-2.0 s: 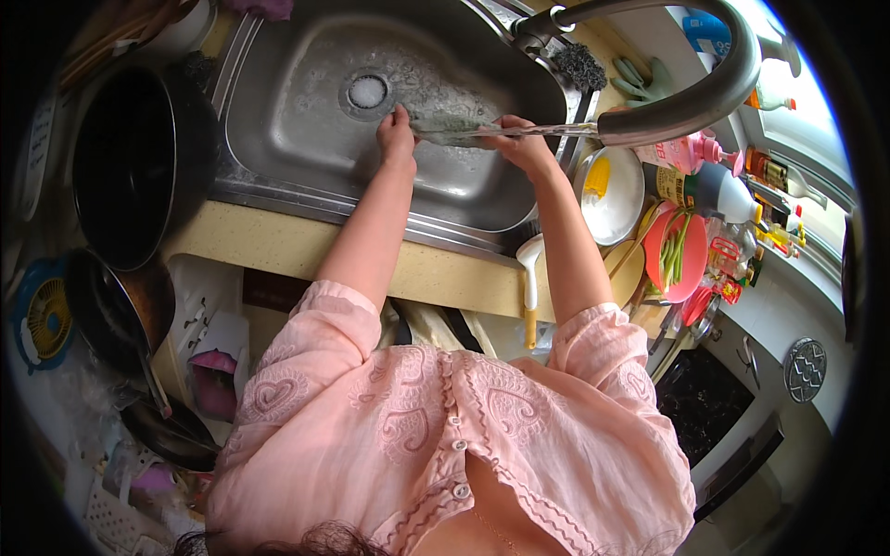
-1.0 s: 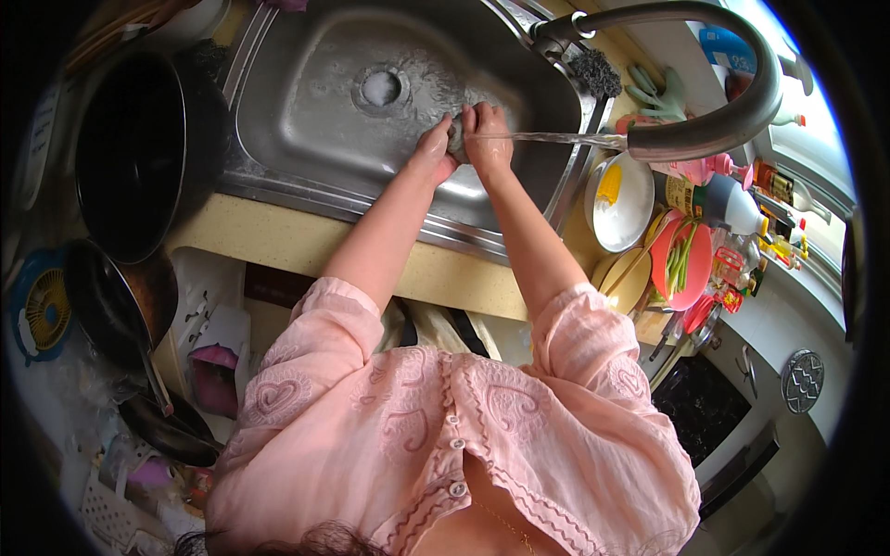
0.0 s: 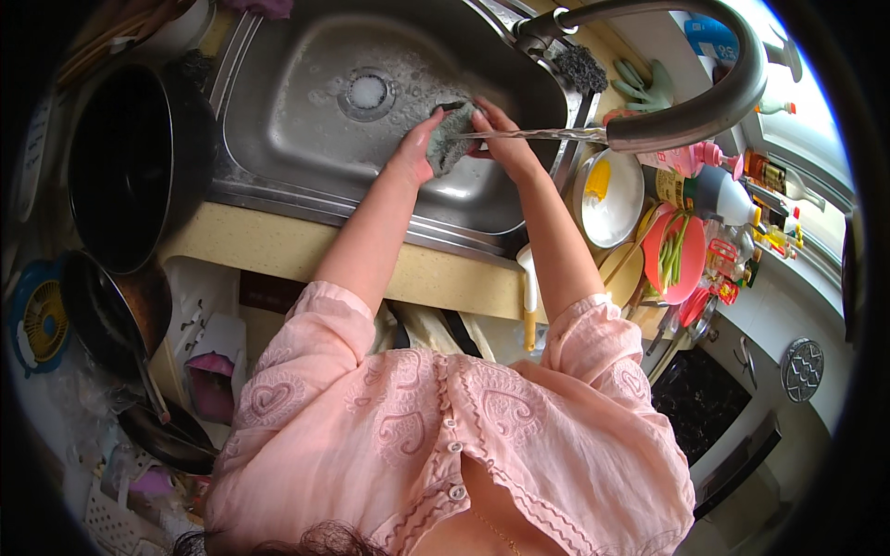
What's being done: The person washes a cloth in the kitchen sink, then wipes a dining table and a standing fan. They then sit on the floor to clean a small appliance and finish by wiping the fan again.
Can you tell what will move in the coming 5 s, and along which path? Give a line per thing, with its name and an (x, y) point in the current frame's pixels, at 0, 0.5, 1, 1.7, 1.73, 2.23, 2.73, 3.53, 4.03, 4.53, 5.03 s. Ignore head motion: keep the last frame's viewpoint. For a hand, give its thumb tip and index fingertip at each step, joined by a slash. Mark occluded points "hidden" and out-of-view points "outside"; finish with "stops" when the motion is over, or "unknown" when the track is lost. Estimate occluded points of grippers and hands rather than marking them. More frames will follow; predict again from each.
grey-green dishcloth: (449, 138) (441, 129) (459, 127) (456, 119) (445, 124) (456, 140) (470, 117) (449, 127) (457, 136) (446, 155) hidden
left hand: (441, 109)/(463, 110) (432, 115)/(451, 127) (443, 107)/(450, 110) (427, 109)/(442, 121) (426, 109)/(443, 125) (442, 110)/(454, 117) (441, 110)/(457, 120) (427, 109)/(450, 131) (442, 116)/(452, 118) (439, 114)/(453, 119) (452, 117)/(469, 113)
right hand: (478, 116)/(479, 106) (424, 146)/(437, 143) (482, 108)/(467, 115) (477, 120)/(467, 119) (457, 125)/(451, 127) (465, 102)/(470, 115) (445, 161)/(453, 154) (428, 145)/(436, 149) (468, 107)/(470, 124) (447, 113)/(451, 122) (454, 117)/(463, 102)

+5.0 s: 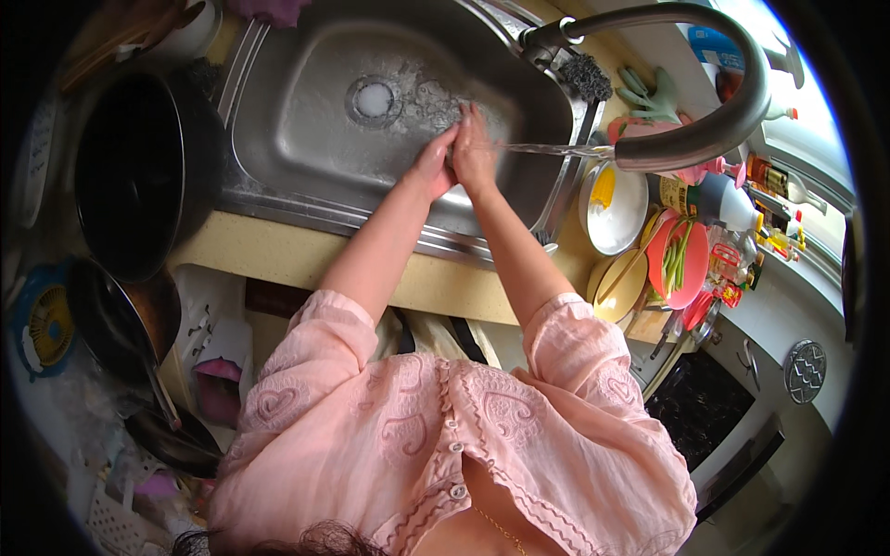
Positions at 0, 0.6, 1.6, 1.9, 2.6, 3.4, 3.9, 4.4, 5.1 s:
grey-green dishcloth: hidden hidden (431, 145) (451, 136) (460, 153) (432, 141) (422, 147) (453, 104) (470, 83)
left hand: (457, 125)/(473, 121) (434, 115)/(444, 129) (429, 113)/(425, 113) (464, 127)/(450, 108) (466, 112)/(470, 134) (438, 118)/(441, 121) (426, 104)/(430, 120) (410, 99)/(412, 102) (455, 85)/(459, 66)
right hand: (458, 125)/(466, 109) (451, 119)/(427, 129) (459, 112)/(433, 137) (483, 121)/(455, 117) (522, 72)/(528, 69) (543, 68)/(541, 66) (463, 119)/(466, 117) (474, 93)/(481, 106) (480, 67)/(489, 69)

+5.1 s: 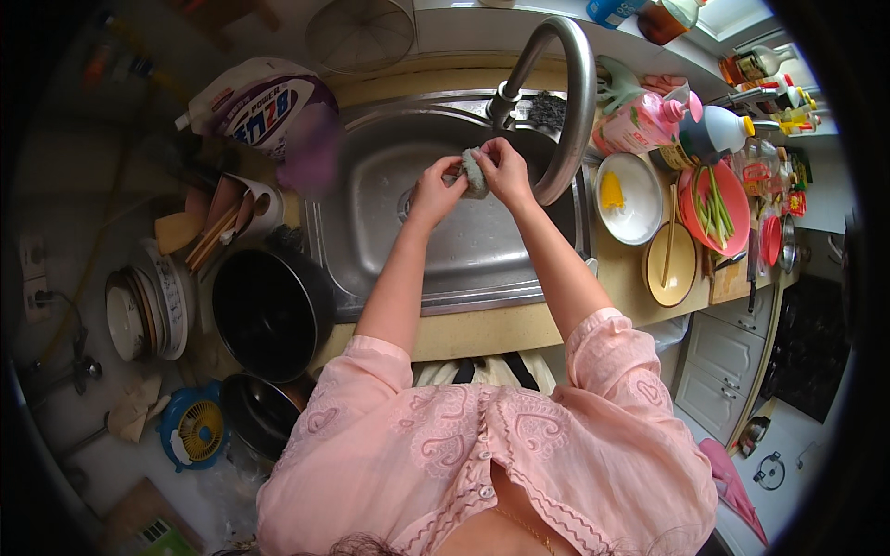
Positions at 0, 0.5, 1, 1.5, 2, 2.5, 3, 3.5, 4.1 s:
grey-green dishcloth: (473, 172) (404, 95) stops
left hand: (466, 177)/(462, 161) (391, 96)/(386, 90) (417, 121)/(411, 104) (480, 187)/(498, 181) (463, 187)/(493, 180) (446, 201)/(472, 202) (482, 175)/(493, 187) (463, 194)/(477, 206) (468, 198)/(483, 207)
right hand: (475, 154)/(483, 151) (507, 185)/(504, 179) (505, 130)/(516, 124) (499, 126)/(502, 125) (496, 171)/(493, 163) (465, 216)/(464, 211) (501, 202)/(479, 218) (481, 217)/(470, 209) (473, 200)/(478, 223)

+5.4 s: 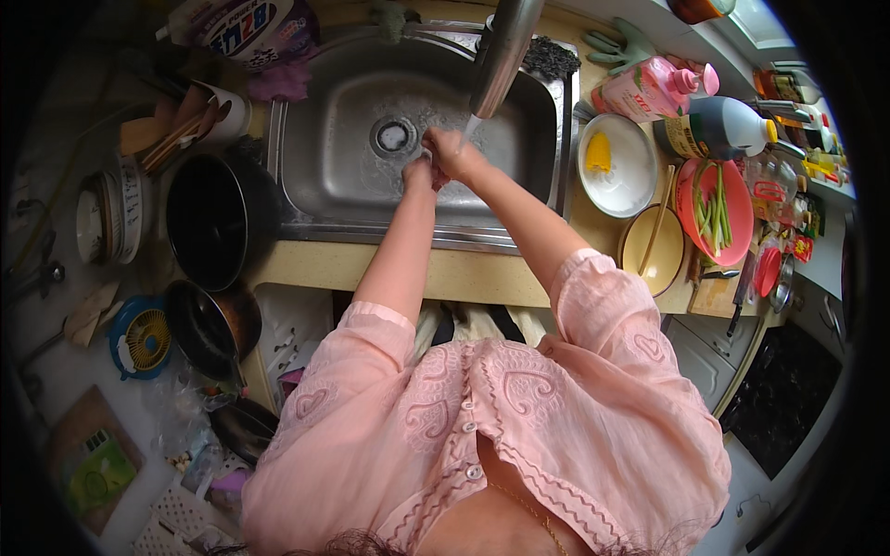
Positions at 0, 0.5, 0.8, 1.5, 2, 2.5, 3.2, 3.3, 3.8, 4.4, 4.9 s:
metal faucet handle: (486, 55) (486, 55) (486, 55) (486, 55) (486, 55) (486, 55) (504, 58) (500, 59) (486, 63) stops
left hand: (423, 152)/(434, 157) (455, 122)/(468, 121) (439, 131)/(454, 130) (410, 143)/(435, 135) (433, 81)/(463, 62) (400, 125)/(430, 126) (447, 138)/(453, 142) (434, 135)/(446, 141) (400, 137)/(403, 126) (368, 191)/(385, 176) (236, 356)/(263, 325)
right hand: (424, 142)/(421, 148) (457, 129)/(460, 130) (439, 134)/(443, 137) (493, 135)/(463, 131) (520, 64)/(489, 55) (431, 154)/(419, 136) (491, 45)/(489, 42) (487, 51)/(491, 45) (463, 148)/(447, 141) (440, 146)/(427, 143) (248, 187)/(272, 189)

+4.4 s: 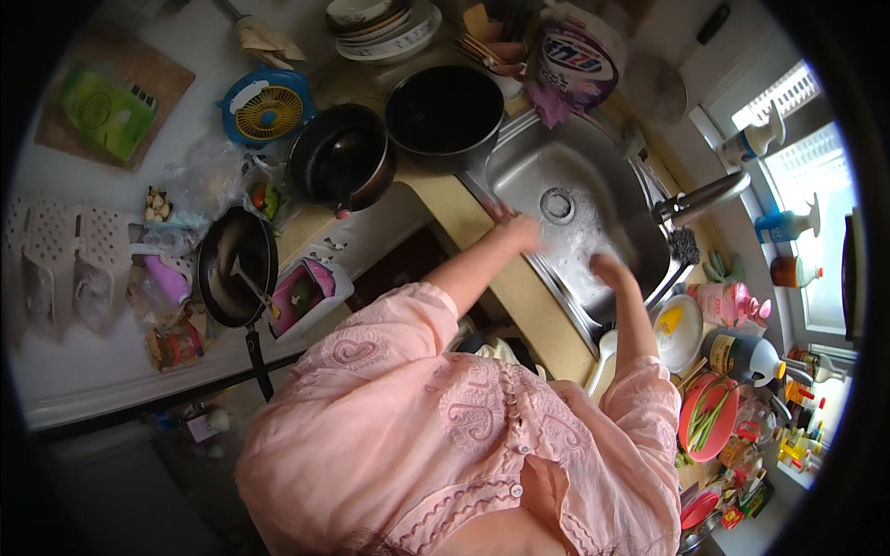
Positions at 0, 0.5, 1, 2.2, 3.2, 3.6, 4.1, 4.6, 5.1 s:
deep black pot: (445, 115) (450, 115) (468, 144) outside outside outside outside outside outside
dark saucepan with scorched sides: (341, 158) (341, 158) (356, 158) (590, 555) outside outside outside outside outside
metal ladle: (342, 174) (342, 174) (360, 180) outside outside outside outside outside outside
left hand: (563, 209)/(574, 214) (333, 197)/(364, 208) (354, 201)/(365, 196) (585, 525)/(574, 526) outside outside outside outside outside
right hand: (596, 235)/(587, 227) (480, 129)/(479, 148) (491, 189)/(483, 187) outside outside outside outside outside outside

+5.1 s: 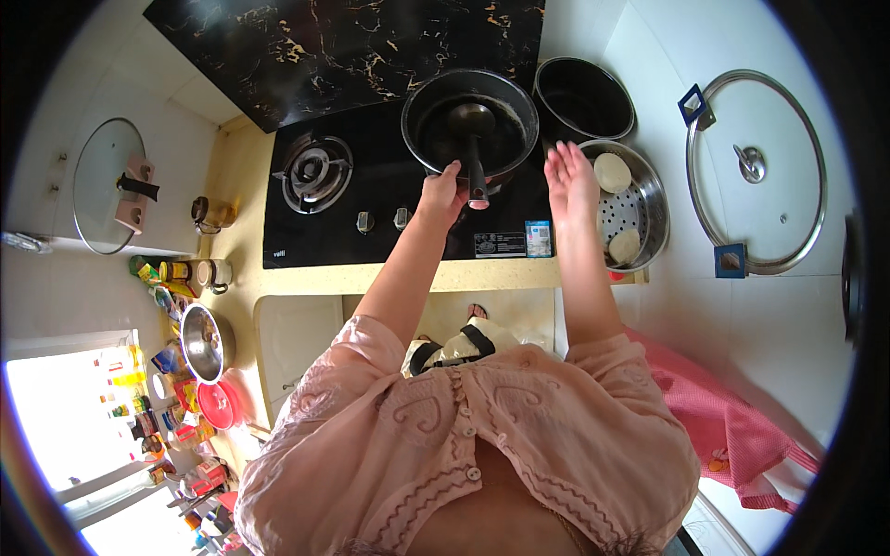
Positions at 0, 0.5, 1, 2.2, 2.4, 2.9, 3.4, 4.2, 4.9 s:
black frying pan: hidden hidden hidden outside outside outside outside outside (230, 372)
metal spatula with yellow tip: hidden hidden hidden outside outside outside outside (331, 553) (265, 373)
left hand: (453, 161)/(469, 168) (341, 306)/(349, 305) (325, 529)/(328, 521) outside outside outside outside (363, 532)/(368, 527) (313, 364)/(319, 376)
right hand: (575, 152)/(569, 146) (392, 295)/(387, 294) (329, 502)/(331, 503) outside outside outside outside (350, 520)/(351, 514) (307, 342)/(305, 350)

